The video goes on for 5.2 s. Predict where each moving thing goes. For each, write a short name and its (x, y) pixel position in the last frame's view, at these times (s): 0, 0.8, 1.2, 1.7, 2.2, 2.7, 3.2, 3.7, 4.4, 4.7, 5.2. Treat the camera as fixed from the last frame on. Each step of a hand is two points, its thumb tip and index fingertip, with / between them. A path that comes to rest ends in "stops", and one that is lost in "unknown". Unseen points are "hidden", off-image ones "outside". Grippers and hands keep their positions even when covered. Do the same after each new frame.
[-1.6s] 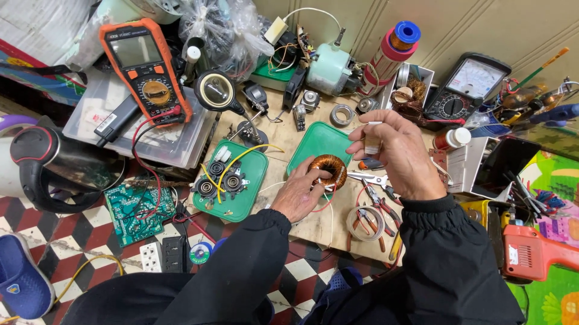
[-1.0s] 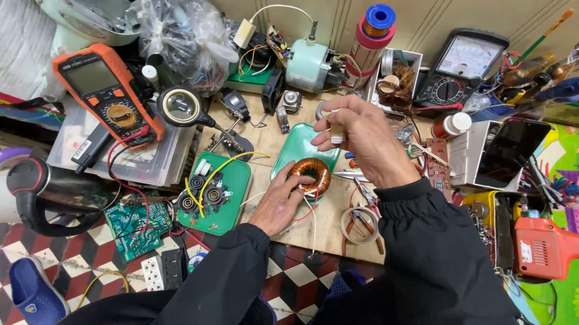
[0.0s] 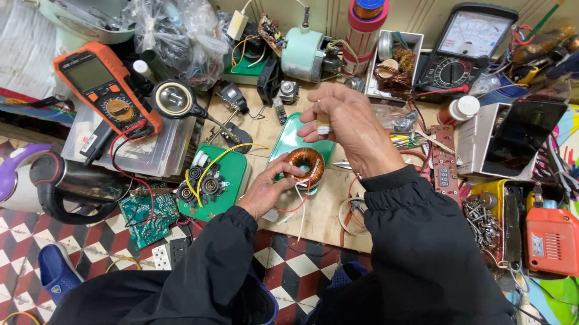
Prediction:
copper-wound toroidal coil with wire leads: (305, 165) (306, 169) (302, 171) (304, 171) (310, 173) (304, 174) (299, 180) (304, 175) (310, 170) (304, 172) (301, 173)
small glue bottle with yellow label: (323, 122) (322, 127) (317, 126) (316, 130) (317, 134) (283, 139) (257, 144) (254, 181) (310, 252) (308, 254) (315, 250)
left hand: (295, 181)/(302, 171) (296, 174)/(292, 158) (293, 185)/(288, 160) (303, 177)/(299, 178) (308, 175)/(298, 175) (299, 193)/(295, 161) (302, 193)/(301, 173) (303, 192)/(291, 181) (300, 199)/(311, 170) (296, 187)/(304, 167) (297, 203)/(297, 166)
right hand: (317, 105)/(311, 95) (314, 113)/(310, 103) (313, 115)/(306, 105) (310, 118)/(305, 108) (315, 124)/(303, 116) (275, 132)/(264, 125) (252, 139)/(242, 139) (247, 174)/(244, 179) (310, 247)/(303, 231) (311, 247)/(307, 233) (319, 241)/(315, 227)

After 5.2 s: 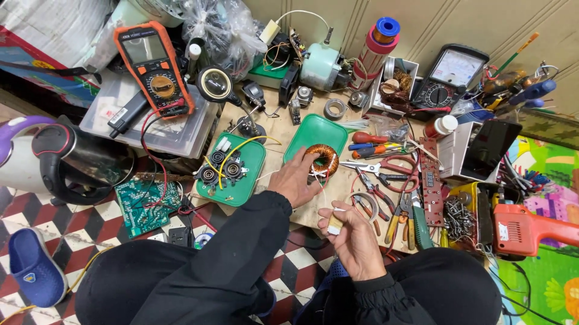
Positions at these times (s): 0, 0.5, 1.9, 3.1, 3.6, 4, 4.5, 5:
small glue bottle with yellow label: (336, 222) (335, 219) (333, 221) (331, 220) (335, 219) (325, 223) (319, 223) (318, 222)
left hand: (316, 186)/(316, 155) (320, 183)/(313, 159) (311, 176)/(313, 165) (320, 182)/(317, 165) (317, 173)/(315, 170) (313, 175)/(311, 168) (317, 176)/(316, 168) (318, 177)/(316, 168)
right hand: (341, 213)/(335, 204) (341, 210)/(335, 201) (338, 212)/(332, 203) (337, 211)/(331, 202) (340, 210)/(334, 200) (327, 211)/(321, 204) (322, 207)/(316, 204) (320, 207)/(314, 204)

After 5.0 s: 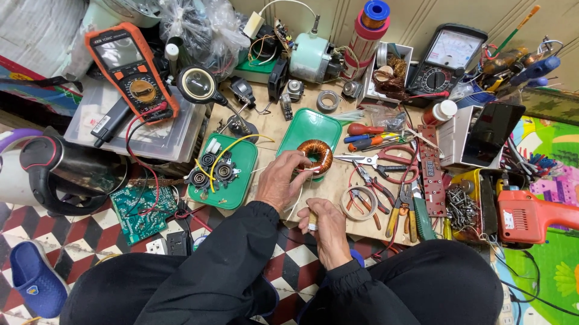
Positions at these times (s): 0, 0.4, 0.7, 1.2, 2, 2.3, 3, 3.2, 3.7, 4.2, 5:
small glue bottle with yellow label: (313, 220) (314, 221) (315, 221) (317, 219) (323, 222) (318, 221) (316, 218) (317, 217) (319, 216) (319, 217) (326, 216)
left hand: (310, 174)/(306, 165) (309, 177)/(307, 170) (309, 178)/(306, 172) (311, 177)/(305, 175) (309, 176)/(307, 168) (308, 174)/(307, 175) (307, 173)/(306, 175) (309, 171)/(307, 172) (309, 174)/(309, 174) (307, 171)/(304, 167) (308, 171)/(309, 147)
right hand: (314, 204)/(308, 202) (315, 200)/(310, 200) (315, 202)/(309, 200) (318, 200)/(310, 198) (322, 201)/(313, 198) (313, 198)/(309, 200) (310, 195)/(307, 203) (312, 194)/(308, 202) (312, 191)/(308, 199) (314, 193)/(311, 201) (321, 191)/(318, 200)

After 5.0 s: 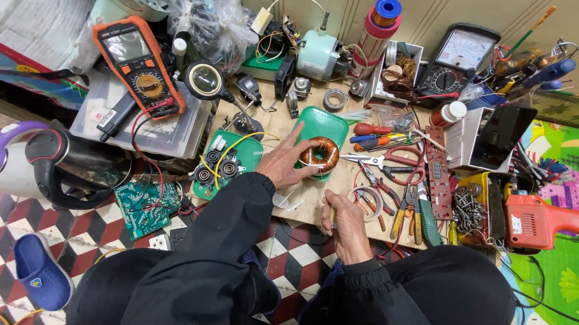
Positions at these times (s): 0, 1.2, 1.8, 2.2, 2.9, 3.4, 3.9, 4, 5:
left hand: (316, 170)/(317, 145) (319, 172)/(319, 158) (321, 170)/(319, 154) (320, 169)/(318, 153) (319, 177)/(314, 155) (320, 174)/(316, 158) (321, 161)/(313, 156) (322, 158)/(312, 153) (313, 152)/(300, 137)
right hand: (329, 191)/(325, 199) (327, 183)/(325, 190) (328, 197)/(325, 206) (322, 188)/(319, 197) (321, 180)/(317, 190) (325, 178)/(320, 185) (327, 170)/(321, 166) (326, 167)/(321, 161) (318, 159)/(318, 153)

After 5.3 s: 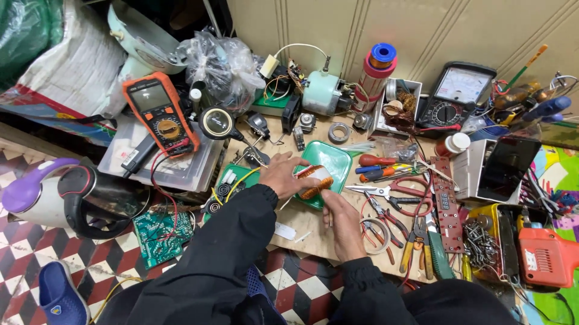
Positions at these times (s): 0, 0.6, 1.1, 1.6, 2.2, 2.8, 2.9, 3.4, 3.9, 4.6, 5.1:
small glue bottle with yellow label: hidden (341, 213) (352, 207) (346, 204) hidden hidden hidden hidden hidden hidden (318, 175)
left hand: (322, 182)/(309, 165) (317, 180)/(303, 165) (319, 181)/(305, 170) (317, 181)/(303, 174) (320, 180)/(306, 167) (317, 179)/(300, 164) (318, 178)/(300, 164) (331, 195)/(304, 165) (323, 204)/(312, 158) (320, 204)/(308, 157) (324, 209)/(311, 159)
right hand: (326, 193)/(322, 191) (346, 204)/(345, 197) (356, 204)/(362, 197) (357, 203)/(362, 200) (323, 188)/(327, 187) (321, 189)/(324, 183) (321, 190)/(325, 183) (326, 202)/(332, 192) (337, 207)/(339, 198) (312, 174)/(313, 168) (317, 178)/(322, 175)

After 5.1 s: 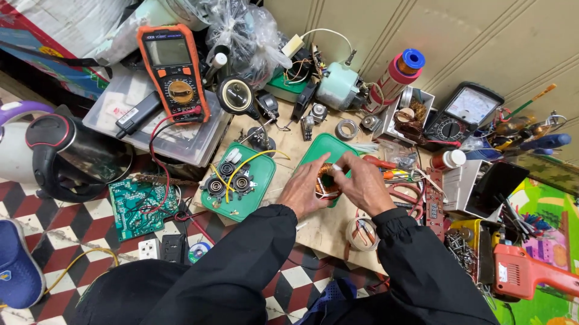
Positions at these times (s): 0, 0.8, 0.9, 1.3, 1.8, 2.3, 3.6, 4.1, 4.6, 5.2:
small glue bottle with yellow label: (336, 170) (343, 160) (340, 157) (338, 152) (341, 151) (338, 153) (337, 173) (344, 211) (340, 224) hidden
left hand: (331, 204)/(327, 152) (343, 201)/(331, 165) (342, 201)/(331, 170) (347, 198)/(328, 164) (336, 196)/(328, 163) (341, 204)/(324, 161) (337, 206)/(331, 164) (330, 205)/(328, 161) (326, 194)/(332, 162) (328, 195)/(329, 162)
right hand: (334, 173)/(339, 170) (345, 159)/(354, 155) (343, 155)/(348, 154) (342, 150)/(339, 155) (347, 147)/(345, 152) (343, 148)/(343, 155) (332, 168)/(325, 175) (351, 211)/(345, 208) (344, 208)/(341, 209) (331, 212)/(328, 210)

